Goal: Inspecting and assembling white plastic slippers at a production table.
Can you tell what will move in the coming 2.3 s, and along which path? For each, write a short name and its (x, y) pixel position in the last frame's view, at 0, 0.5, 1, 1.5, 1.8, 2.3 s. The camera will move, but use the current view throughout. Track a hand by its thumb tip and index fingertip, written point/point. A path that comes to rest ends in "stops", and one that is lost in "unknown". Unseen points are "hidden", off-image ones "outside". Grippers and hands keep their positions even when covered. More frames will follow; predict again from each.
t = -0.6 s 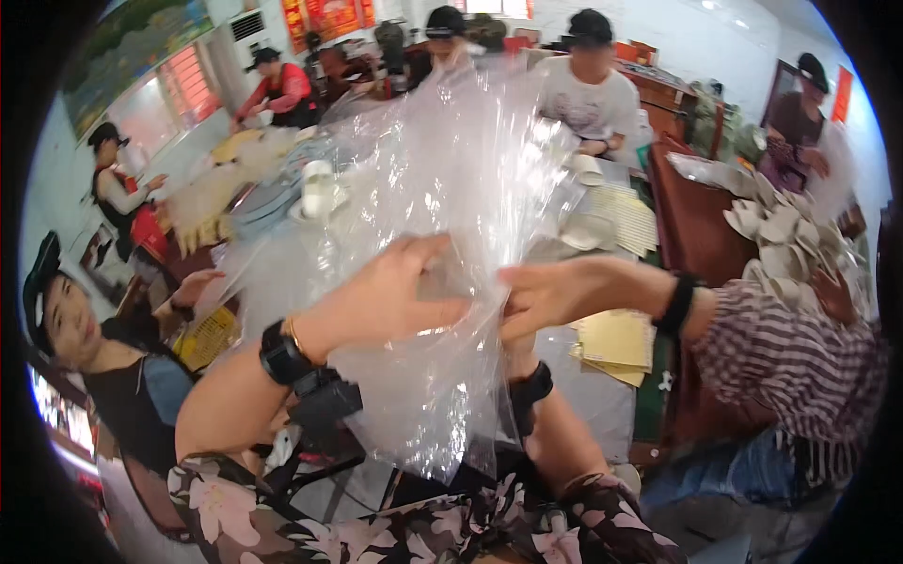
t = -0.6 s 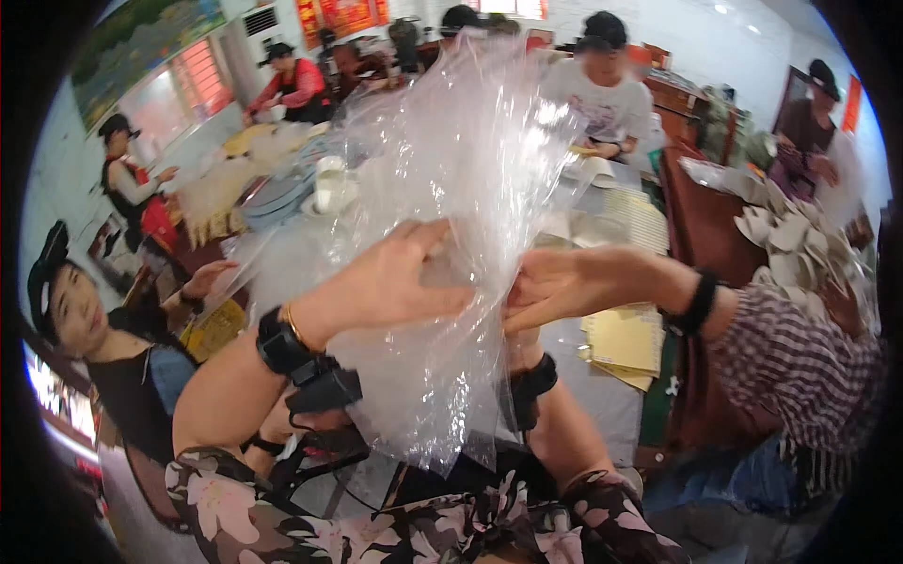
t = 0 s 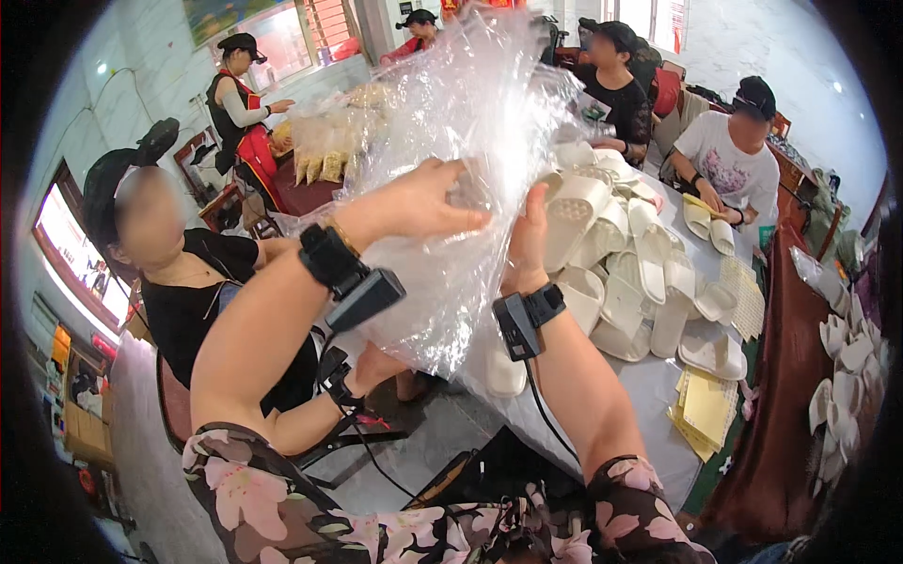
bundle of clear plastic bags: (459, 183) (541, 86) (403, 179) (419, 243) (413, 252) (403, 265)
left hand: (473, 218)/(477, 172) (557, 206)/(522, 131) (497, 221)/(486, 193) (447, 297)/(447, 292) (458, 348)/(440, 325) (446, 350)/(439, 335)
right hand: (544, 180)/(474, 167) (627, 146)/(586, 128) (427, 232)/(407, 179) (413, 301)/(396, 270) (424, 321)/(405, 291) (492, 349)/(481, 324)

